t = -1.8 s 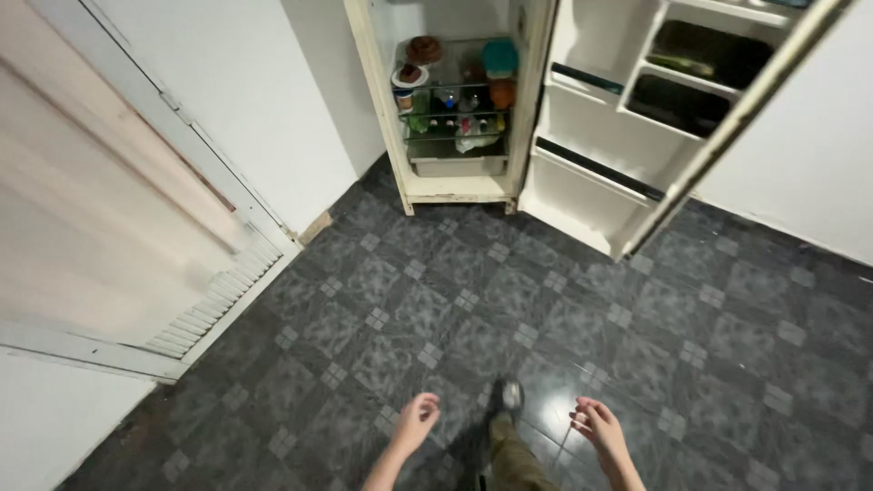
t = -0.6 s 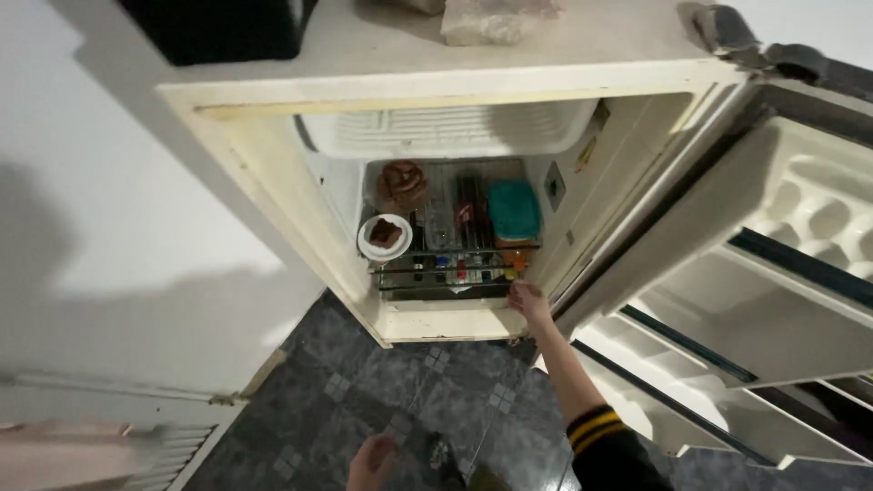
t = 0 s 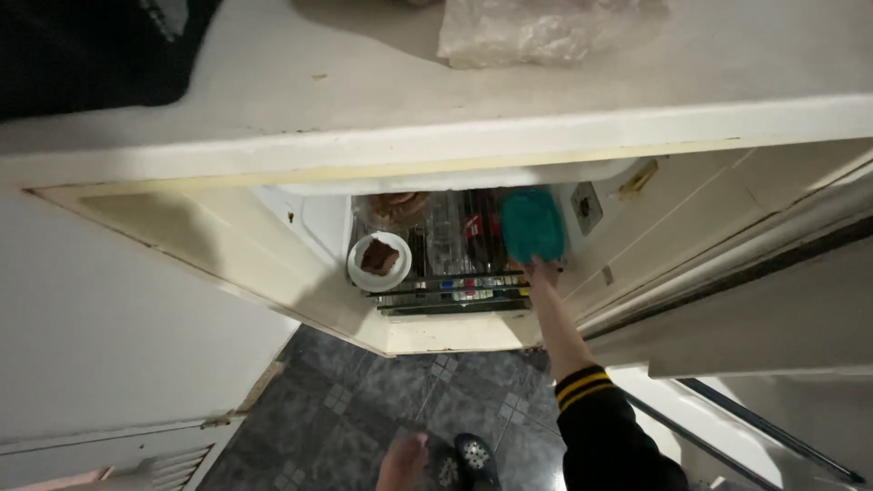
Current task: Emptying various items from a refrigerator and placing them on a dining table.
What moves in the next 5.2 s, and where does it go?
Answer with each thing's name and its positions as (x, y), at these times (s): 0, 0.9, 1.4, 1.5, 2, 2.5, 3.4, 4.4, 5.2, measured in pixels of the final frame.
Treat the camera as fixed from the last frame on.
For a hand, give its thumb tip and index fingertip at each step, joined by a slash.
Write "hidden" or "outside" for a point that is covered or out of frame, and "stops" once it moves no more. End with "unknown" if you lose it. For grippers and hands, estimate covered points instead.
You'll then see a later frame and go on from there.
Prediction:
teal lidded plastic container: (532, 226) (405, 400) (372, 454) (356, 468) outside outside hidden hidden hidden
white plate with chocolate cake: (379, 261) (379, 261) (398, 263) (398, 273) (334, 464) outside hidden hidden hidden
left hand: (411, 429)/(422, 433) (380, 422)/(365, 426) (354, 479)/(342, 484) outside outside outside outside unknown
right hand: (533, 252)/(537, 251) (423, 278)/(422, 280) (420, 275)/(426, 262) (424, 283)/(434, 272) (374, 428)/(367, 403) outside unknown

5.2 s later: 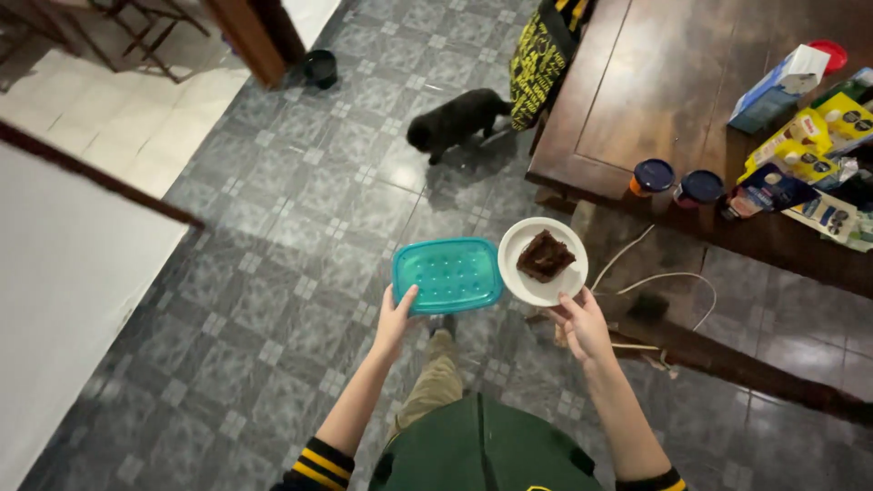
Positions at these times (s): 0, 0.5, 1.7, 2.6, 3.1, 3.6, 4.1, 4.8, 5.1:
teal lidded plastic container: (447, 276) (499, 160) (606, 100) (615, 142) stops
white plate with chocolate cake: (543, 261) (599, 163) (669, 164) (683, 165) (687, 137) stops
left hand: (412, 289)/(404, 281) (466, 171)/(458, 168) (569, 115)/(563, 115) (576, 162)/(571, 161) (500, 162)/(503, 160) (431, 195)/(435, 197) (468, 293)/(474, 293) outside outside
right hand: (562, 293)/(563, 279) (602, 192)/(609, 184) (657, 183)/(668, 186) (667, 188)/(664, 189) (636, 155)/(638, 152) (547, 225)/(548, 221) (528, 354)/(529, 349) outside outside

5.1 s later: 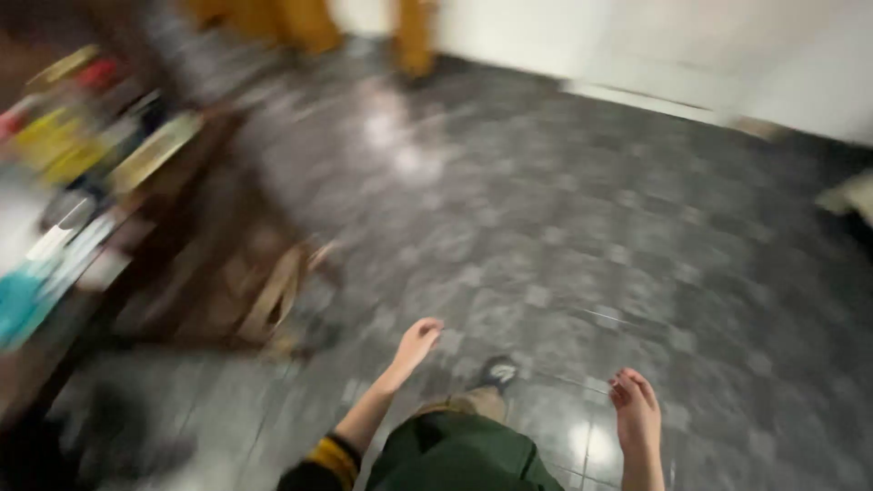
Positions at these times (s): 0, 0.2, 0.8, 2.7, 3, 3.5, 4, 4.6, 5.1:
left hand: (438, 329)/(443, 324) (499, 285)/(505, 284) (646, 235)/(648, 237) outside/(871, 148) outside outside outside outside outside
right hand: (628, 379)/(626, 375) (671, 373)/(669, 367) (758, 333)/(755, 330) outside outside outside outside outside outside

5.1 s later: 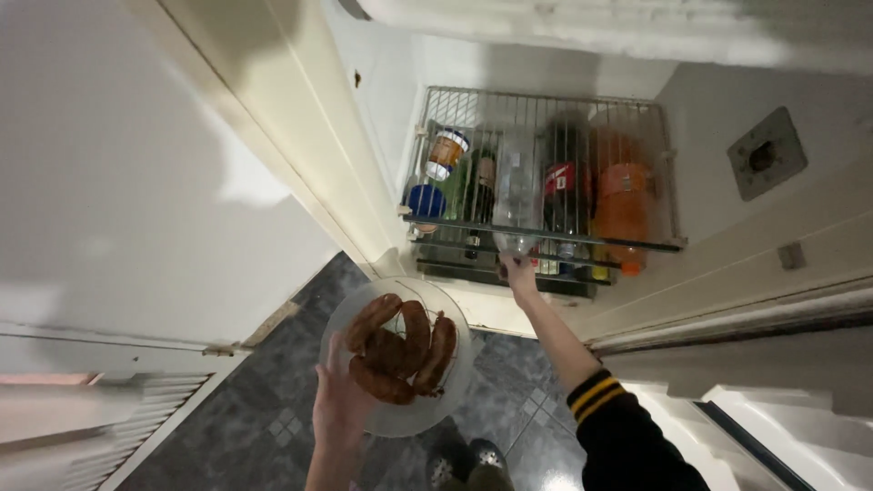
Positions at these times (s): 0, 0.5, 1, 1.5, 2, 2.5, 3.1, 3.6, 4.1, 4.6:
glass plate of sausages: (396, 355) (369, 380) (360, 411) outside outside hidden hidden hidden hidden hidden
clear plastic bottle with blue cap: (516, 198) (520, 231) (561, 250) outside hidden hidden hidden hidden hidden hidden
left hand: (320, 356)/(341, 332) (280, 395)/(306, 361) (258, 438)/(286, 396) outside outside unknown
right hand: (502, 250)/(503, 256) (533, 292)/(531, 296) (568, 303)/(579, 301) (511, 320)/(518, 300) outside outside unknown

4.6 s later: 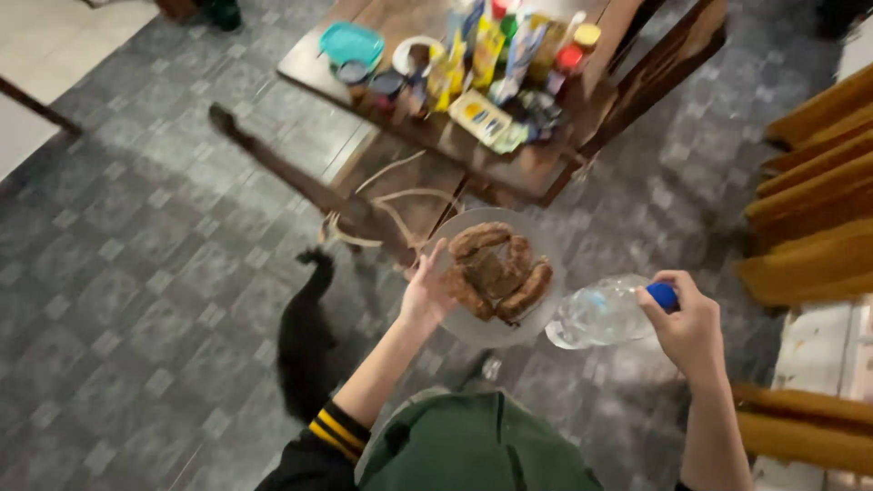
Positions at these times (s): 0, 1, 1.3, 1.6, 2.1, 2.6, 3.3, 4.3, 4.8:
glass plate of sausages: (494, 276) (536, 13) outside outside outside outside outside outside outside
clear plastic bottle with blue cap: (607, 312) outside outside outside stops
left hand: (422, 252)/(445, 237) (459, 50)/(471, 37) (471, 16)/(476, 8) (493, 0)/outside outside outside (500, 72)/(495, 73) (497, 75)/(496, 74) (486, 66)/(484, 64)
right hand: (639, 287)/(659, 278) outside outside outside outside outside (562, 6)/(557, 3) (554, 35)/(550, 34) (552, 49)/(553, 50)

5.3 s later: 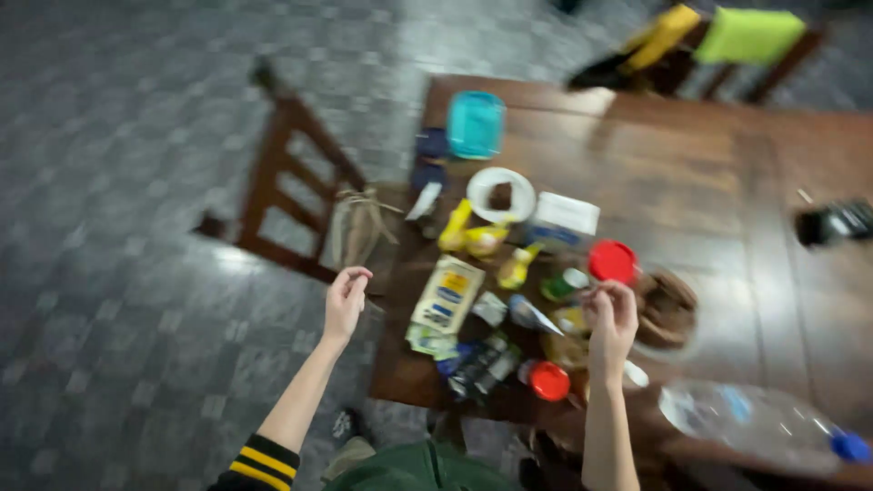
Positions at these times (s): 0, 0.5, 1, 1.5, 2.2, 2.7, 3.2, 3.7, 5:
left hand: (361, 278)/(366, 277) outside/(93, 485) outside outside outside outside outside outside outside
right hand: (604, 294)/(603, 289) (293, 312)/(293, 306) (238, 310)/(240, 303) (1, 314)/(5, 315) outside outside outside outside outside

